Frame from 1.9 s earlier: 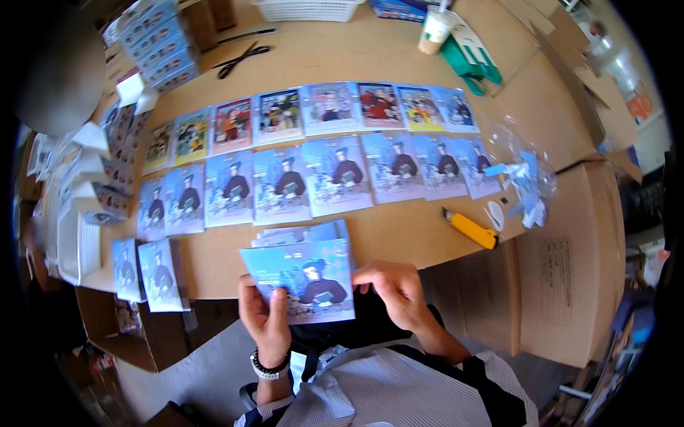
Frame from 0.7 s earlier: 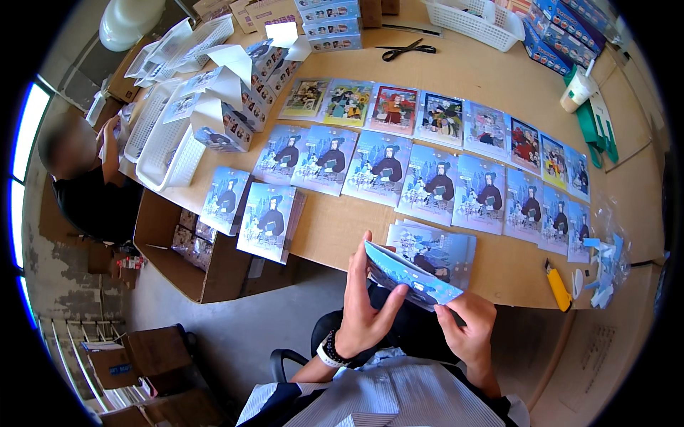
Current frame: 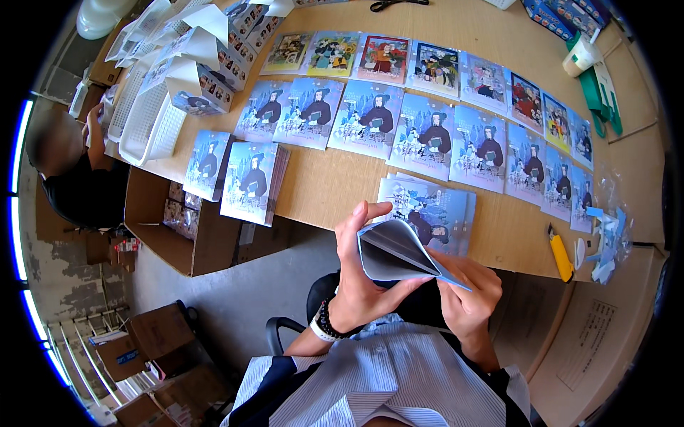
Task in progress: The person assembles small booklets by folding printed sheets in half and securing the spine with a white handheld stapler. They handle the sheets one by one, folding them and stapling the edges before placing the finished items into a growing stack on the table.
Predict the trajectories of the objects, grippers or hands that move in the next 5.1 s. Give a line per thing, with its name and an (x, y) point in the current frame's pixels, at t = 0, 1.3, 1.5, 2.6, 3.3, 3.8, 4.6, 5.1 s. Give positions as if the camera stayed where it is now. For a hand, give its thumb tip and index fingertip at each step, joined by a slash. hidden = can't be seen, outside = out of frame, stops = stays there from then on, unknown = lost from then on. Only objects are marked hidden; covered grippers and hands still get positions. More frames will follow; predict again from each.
blue illustrated paper sleeve: (404, 254) (271, 117) (262, 108) stops
blue illustrated paper sleeve: (430, 217) (430, 217) (430, 217) (420, 229) (416, 245) (418, 246) (426, 251) (408, 246)
left hand: (430, 276)/(360, 202) (293, 110)/(288, 81) (364, 172)/(378, 129) (415, 274)/(403, 168) (432, 260)/(394, 199) (439, 269)/(388, 208) (448, 264)/(398, 212) (437, 280)/(370, 206)
right hand: (434, 269)/(433, 251) (422, 264)/(421, 235) (426, 261)/(429, 224) (425, 282)/(467, 244) (401, 282)/(424, 224) (411, 280)/(431, 227) (413, 285)/(433, 229) (404, 286)/(417, 234)

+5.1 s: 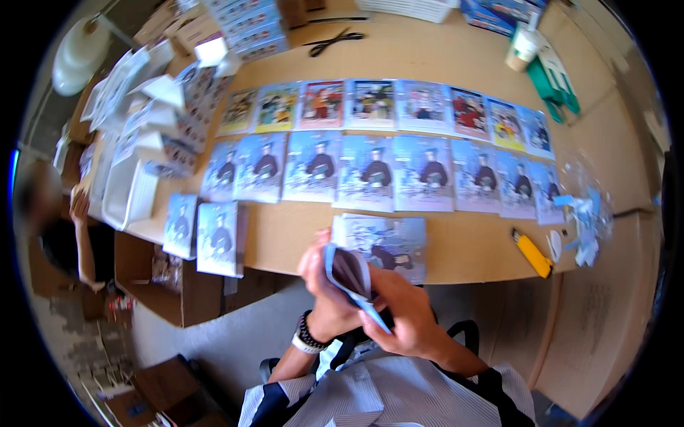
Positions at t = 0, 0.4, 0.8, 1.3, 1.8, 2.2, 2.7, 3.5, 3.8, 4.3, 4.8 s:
blue illustrated paper sleeve: (352, 282) (362, 274) (369, 285) (374, 278) (368, 250) (326, 174) (310, 168) stops
blue illustrated paper sleeve: (383, 246) (383, 246) (383, 246) (383, 246) (383, 246) (383, 246) (383, 246) (386, 263) (387, 273) (372, 272) (339, 247)
left hand: (396, 306)/(309, 252) (396, 304)/(322, 235) (410, 304)/(337, 242) (409, 296)/(347, 238) (386, 291)/(322, 226) (334, 275)/(313, 238) (363, 282)/(360, 246) (392, 294)/(370, 219) (400, 307)/(368, 230) (398, 312)/(353, 227) (390, 289)/(310, 217)
right hand: (361, 317)/(358, 270) (365, 310)/(368, 265) (387, 309)/(385, 269) (387, 306)/(387, 265) (387, 272)/(388, 254) (345, 154)/(352, 161) (334, 149)/(353, 156) (435, 260)/(429, 254) (406, 289)/(405, 272) (391, 299)/(386, 293) (367, 303)/(366, 272)

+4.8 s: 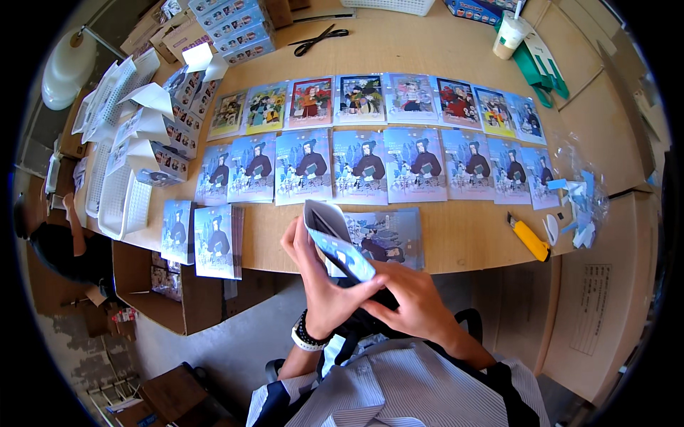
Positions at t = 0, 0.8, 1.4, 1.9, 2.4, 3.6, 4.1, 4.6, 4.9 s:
blue illustrated paper sleeve: (337, 241) (358, 165) stops
blue illustrated paper sleeve: (385, 237) (385, 237) (385, 237) (393, 246) (402, 263) (409, 270) (411, 267) (422, 255) (430, 255)
left hand: (390, 281)/(306, 213) (328, 210)/(327, 185) (368, 256)/(363, 204) (389, 280)/(373, 203) (402, 301)/(362, 221) (409, 312)/(355, 229) (421, 310)/(369, 228) (413, 305)/(354, 224) (415, 305)/(358, 225)
right hand: (367, 296)/(365, 265) (383, 174)/(390, 167) (396, 281)/(396, 223) (408, 283)/(439, 209) (396, 316)/(419, 249) (395, 312)/(408, 261) (401, 312)/(419, 259) (403, 301)/(414, 254) (409, 300)/(423, 255)

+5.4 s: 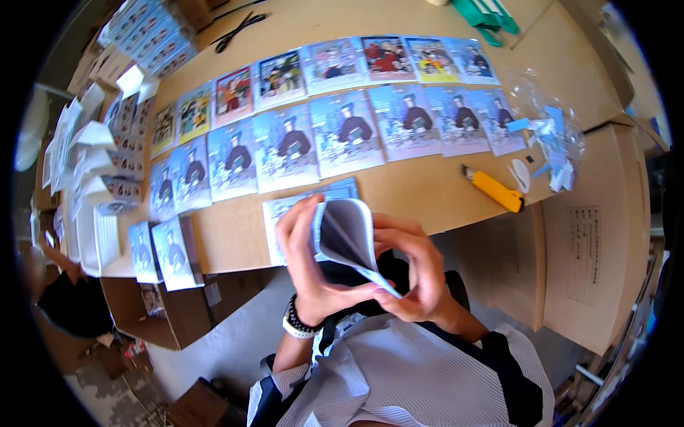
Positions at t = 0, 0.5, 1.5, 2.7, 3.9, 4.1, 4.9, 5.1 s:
blue illustrated paper sleeve: (347, 239) (347, 257) (364, 251) (506, 119) (495, 113) stops
blue illustrated paper sleeve: (305, 208) (305, 208) (305, 208) (305, 208) (305, 208) (305, 208) (312, 239) (293, 255)
left hand: (391, 288)/(312, 205) (394, 294)/(307, 214) (397, 279)/(303, 217) (382, 266)/(396, 247) (387, 268)/(403, 254) (364, 255)/(374, 237) (341, 272)/(289, 198) (344, 281)/(275, 213)
right hand: (367, 289)/(372, 233) (366, 299)/(375, 244) (372, 276)/(368, 237) (511, 109)/(508, 94) (480, 123)/(498, 103) (488, 122)/(502, 103) (374, 258)/(365, 225) (344, 294)/(339, 237)

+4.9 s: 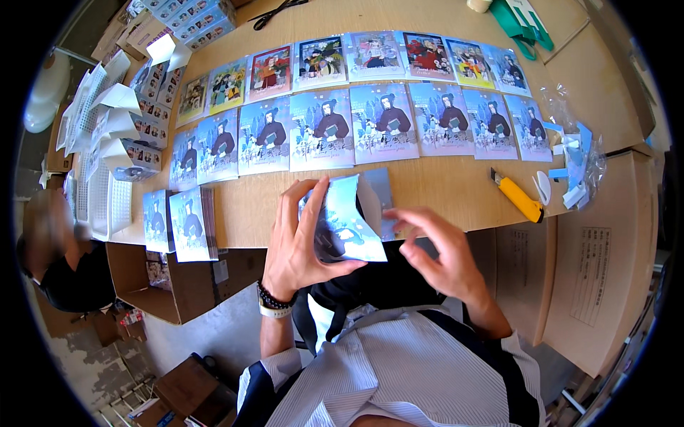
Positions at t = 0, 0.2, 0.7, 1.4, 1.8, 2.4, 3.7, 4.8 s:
blue illustrated paper sleeve: (348, 221) (337, 232) (334, 246) (334, 254) (331, 261) (466, 128) (440, 120) (440, 120)
blue illustrated paper sleeve: (378, 189) (378, 189) (378, 189) (378, 189) (378, 189) (378, 189) (336, 224) (331, 242)
left hand: (364, 260)/(323, 179) (367, 269)/(309, 192) (373, 288)/(298, 203) (383, 295)/(297, 210) (384, 294)/(291, 211) (369, 247)/(347, 188) (374, 269)/(307, 193) (385, 288)/(297, 207)
right hand: (401, 248)/(396, 215) (371, 281)/(373, 223) (358, 299)/(365, 244) (363, 297)/(371, 253) (359, 297)/(366, 259) (488, 108)/(488, 95) (375, 280)/(377, 241) (360, 290)/(368, 259)

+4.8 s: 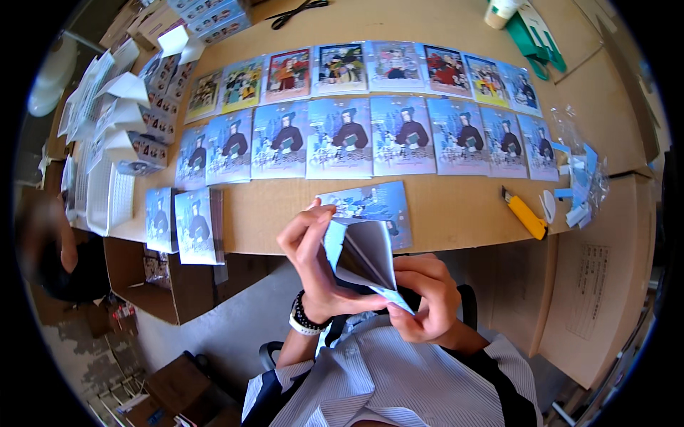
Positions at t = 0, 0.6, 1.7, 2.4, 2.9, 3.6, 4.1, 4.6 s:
blue illustrated paper sleeve: (363, 256) (360, 264) (345, 261) (353, 258) (344, 267) (337, 263) (352, 263) (366, 262)
left hand: (402, 300)/(324, 217) (401, 302)/(318, 222) (390, 300)/(306, 215) (405, 291)/(303, 218) (401, 286)/(287, 229) (386, 275)/(284, 222) (399, 276)/(296, 219) (416, 282)/(307, 217)
right hand: (380, 301)/(393, 272) (377, 306)/(391, 280) (371, 300)/(385, 275) (382, 294)/(389, 267) (373, 298)/(383, 276) (377, 295)/(390, 268) (394, 291)/(402, 268) (401, 291)/(409, 266)

